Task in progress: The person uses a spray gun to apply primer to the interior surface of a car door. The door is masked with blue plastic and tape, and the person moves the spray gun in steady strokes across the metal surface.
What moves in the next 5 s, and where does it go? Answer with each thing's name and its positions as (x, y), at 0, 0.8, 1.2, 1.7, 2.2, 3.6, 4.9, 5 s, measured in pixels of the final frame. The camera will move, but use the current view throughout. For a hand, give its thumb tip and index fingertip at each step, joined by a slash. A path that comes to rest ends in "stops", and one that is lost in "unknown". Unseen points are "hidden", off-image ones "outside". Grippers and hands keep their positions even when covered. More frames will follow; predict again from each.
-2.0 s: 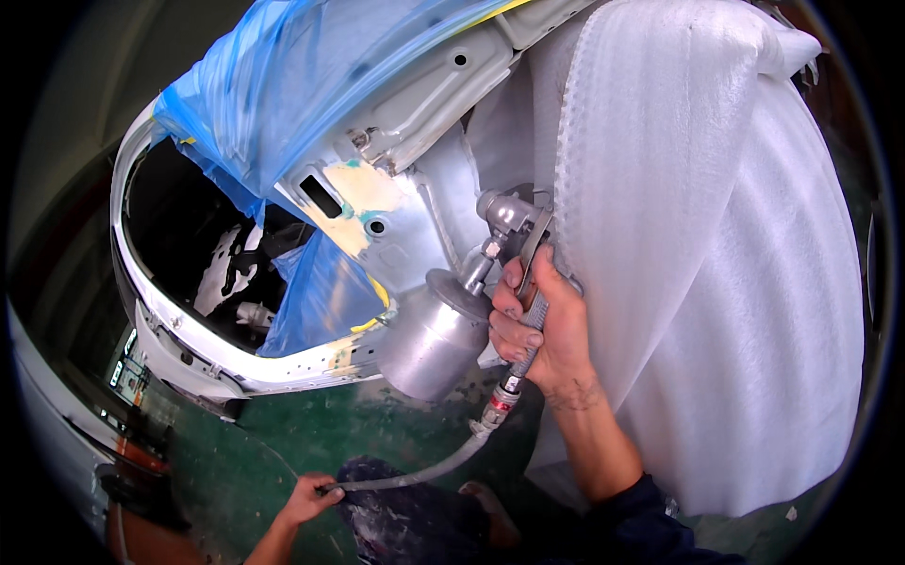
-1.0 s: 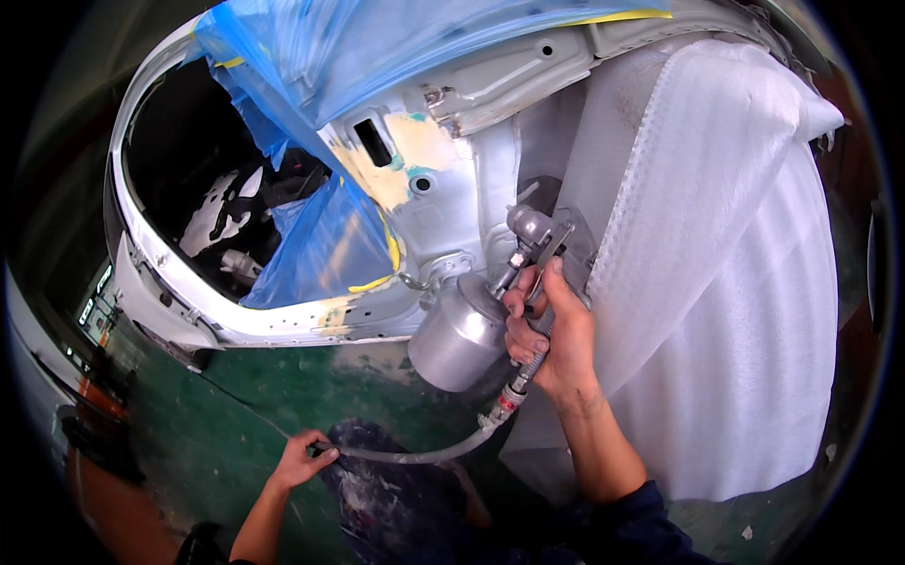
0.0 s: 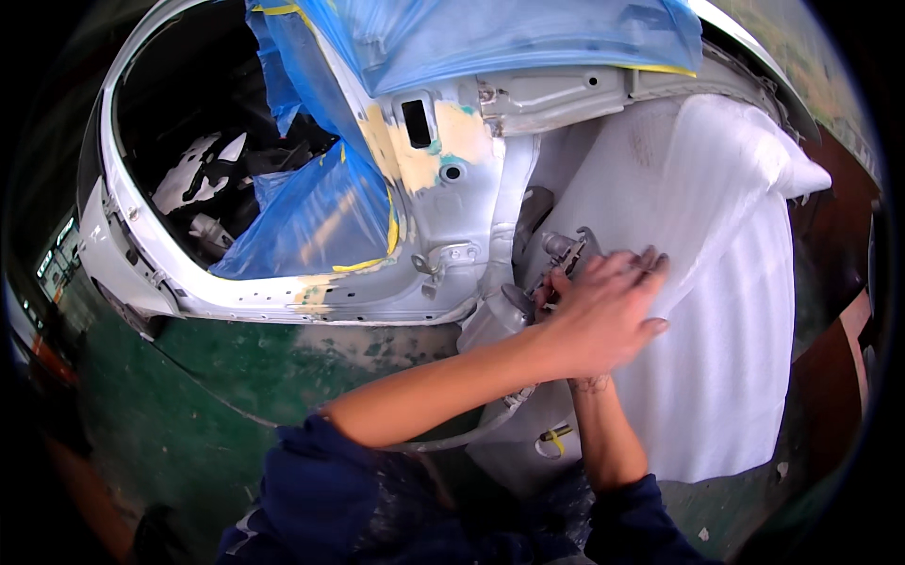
silver spray gun with paint cup: (534, 290) (518, 271) (498, 264) (487, 257) (489, 245) (454, 310) (516, 222) (524, 237)
grey air hose: (438, 445) (283, 425) (372, 429) (348, 414) (333, 407) (362, 452) (410, 418) (408, 428)
white foam sheet: (686, 282) (667, 272) (653, 281) stops
left hand: (642, 325)/(645, 257) (688, 331)/(677, 262) (574, 370)/(567, 323) (492, 342)/(509, 337) (495, 323)/(511, 323) (548, 272)/(552, 241) (376, 440)/(360, 435) (373, 444)/(357, 438)
right hand: (578, 270)/(564, 272) (534, 248)/(522, 268) (507, 245)/(505, 284) (491, 245)/(493, 276) (508, 215)/(503, 253) (491, 263)/(481, 297) (572, 176)/(548, 215) (579, 198)/(553, 235)

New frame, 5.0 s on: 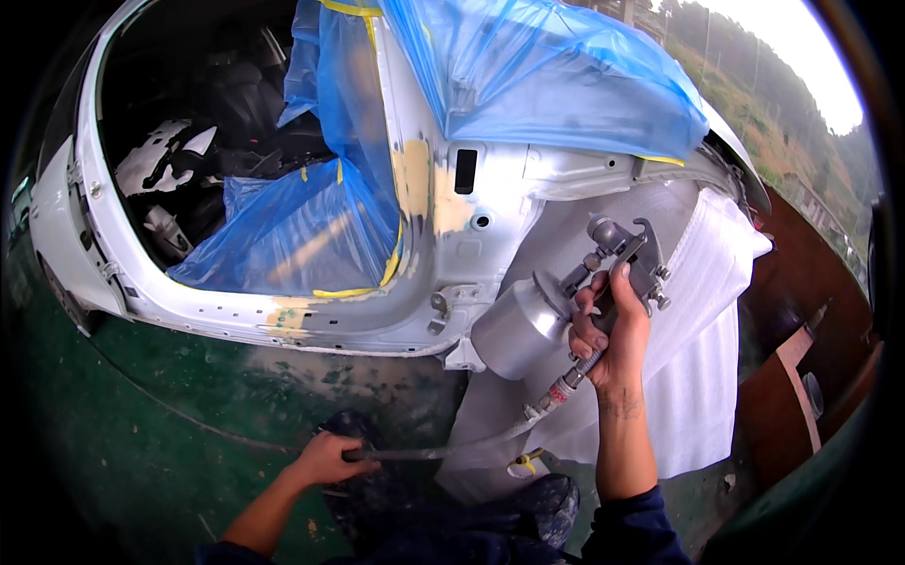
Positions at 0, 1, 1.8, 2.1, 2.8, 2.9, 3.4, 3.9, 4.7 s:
silver spray gun with paint cup: (577, 285) (556, 303) (513, 283) (461, 274) (416, 316) (415, 322) (480, 338) (503, 320) (486, 345)
grey air hose: (445, 452) (410, 461) (379, 443) (383, 450) (379, 484) (376, 485) (367, 476) (369, 469) (372, 489)
left hand: (378, 470)/(356, 463) (358, 474)/(340, 468) (338, 464)/(334, 461) (340, 471)/(336, 468) (344, 491)/(346, 488) (339, 491)/(339, 491) (324, 480)/(329, 472) (319, 478)/(319, 469) (320, 482)/(321, 474)
right hand: (625, 261)/(600, 287) (567, 295)/(555, 326) (509, 267)/(509, 300) (442, 289)/(458, 307) (397, 341)/(413, 344) (395, 342)/(415, 350) (494, 321)/(487, 354) (532, 298)/(518, 330) (501, 330)/(495, 362)

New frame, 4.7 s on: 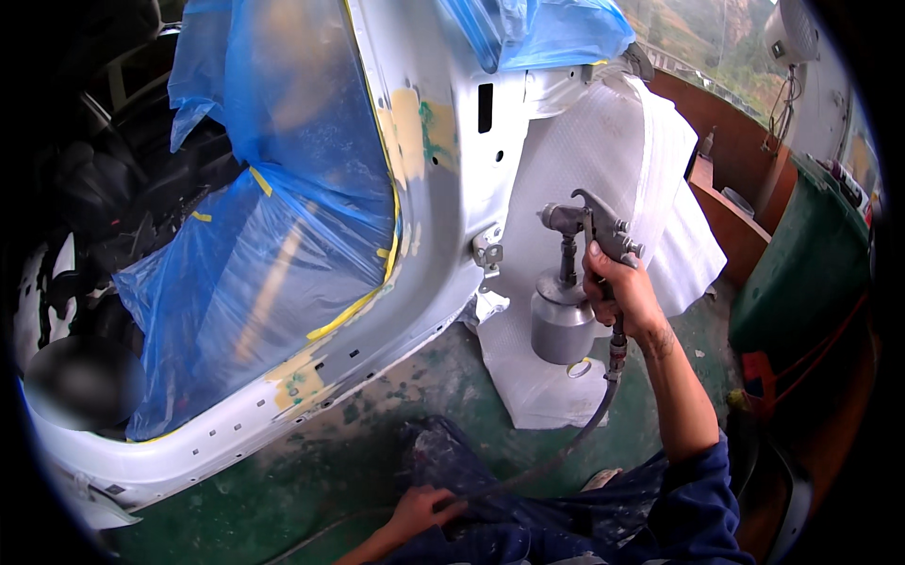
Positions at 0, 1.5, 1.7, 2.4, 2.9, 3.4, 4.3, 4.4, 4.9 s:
silver spray gun with paint cup: (580, 264) (583, 262) (576, 285) (505, 346) (513, 339) (539, 351) (553, 339) (556, 313) (507, 257)
grey air hose: (554, 460) (582, 475) (572, 482) (532, 512) (528, 513) (536, 516) (540, 514) (530, 515) (461, 552)
left hand: (463, 509)/(453, 502) (483, 534)/(481, 525) (479, 533)/(474, 525) (478, 530)/(472, 523) (471, 533)/(465, 523) (474, 533)/(467, 524) (445, 542)/(425, 534) (432, 545)/(414, 538) (374, 559)/(374, 553)
right hand: (589, 243)/(594, 273) (570, 224)/(586, 252) (572, 266)/(587, 296) (507, 394)/(512, 366) (513, 392)/(517, 363) (529, 403)/(541, 374) (548, 358)/(557, 352) (561, 324)/(565, 335) (489, 233)/(515, 255)

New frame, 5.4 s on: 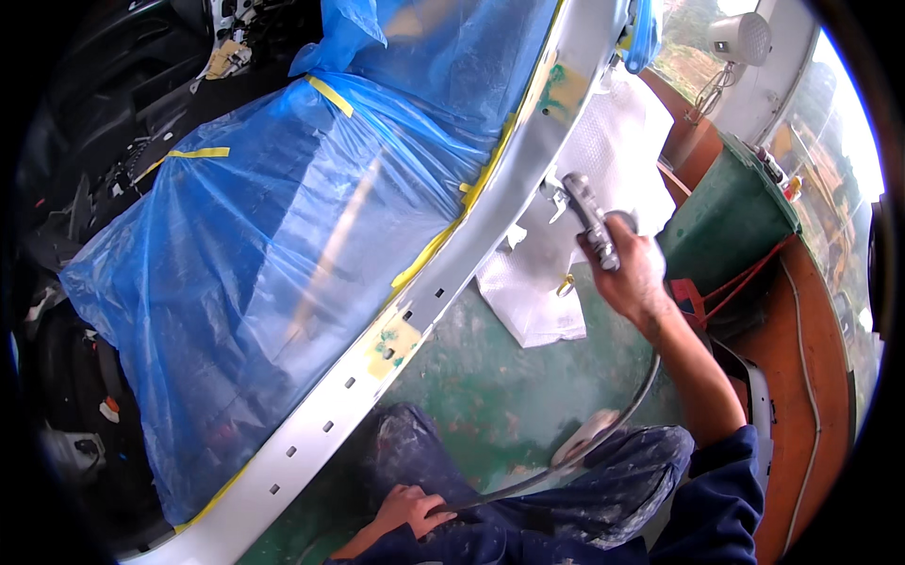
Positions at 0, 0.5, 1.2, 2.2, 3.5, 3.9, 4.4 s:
silver spray gun with paint cup: (594, 226) (589, 206) (611, 208) (658, 190) (590, 236) (550, 276) (584, 258)
grey air hose: (573, 459) (572, 454) (578, 466) (555, 443) (572, 459) (574, 475) (551, 457)
left hand: (454, 516)/(441, 507) (452, 530)/(442, 510) (450, 530)/(442, 512) (417, 528)/(403, 517) (451, 536)/(442, 522) (438, 542)/(427, 527) (412, 518)/(402, 505)
right hand: (587, 243)/(605, 243) (589, 236)/(605, 228) (610, 239)/(618, 226) (661, 183)/(655, 193) (588, 267)/(599, 248) (549, 297)/(559, 293) (577, 249)/(582, 267)

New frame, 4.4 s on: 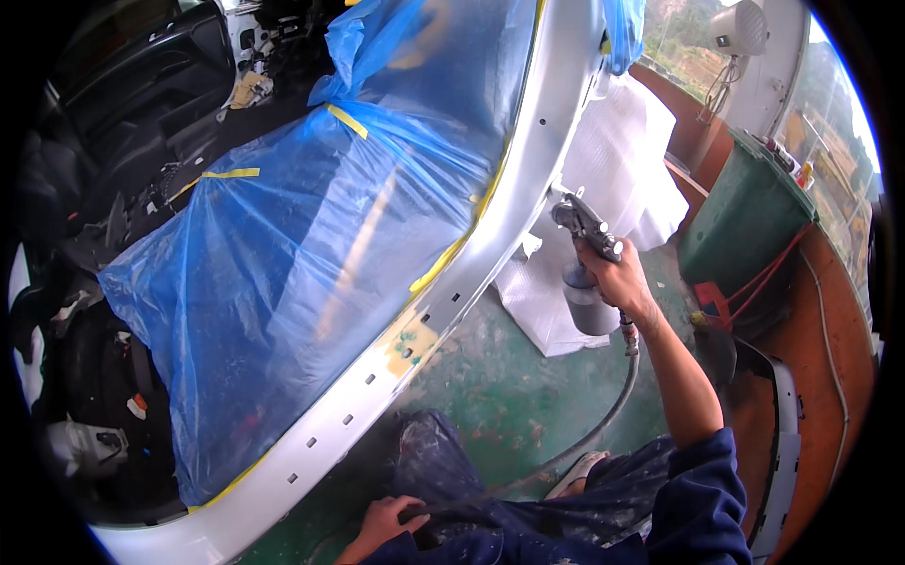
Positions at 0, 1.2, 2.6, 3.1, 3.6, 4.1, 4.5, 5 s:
silver spray gun with paint cup: (588, 254) (588, 265) (551, 329) (544, 326) (522, 358) (518, 350) (527, 330) (540, 329)
grey air hose: (566, 452) (545, 460) (510, 509) (498, 510) (509, 500) (501, 495) (540, 431) (545, 413)
left hand: (429, 519)/(421, 506) (426, 522)/(416, 507) outside/(348, 562) outside/(338, 559) (338, 562)/(334, 554) (373, 542)/(369, 536) (423, 511)/(391, 483) (431, 492)/(398, 462)
right hand: (580, 246)/(587, 264) (578, 262)/(587, 275) (545, 312)/(555, 333) (531, 323)/(542, 337) (515, 363)/(524, 379) (517, 364)/(522, 371) (521, 345)/(526, 345) (533, 348)/(539, 340)

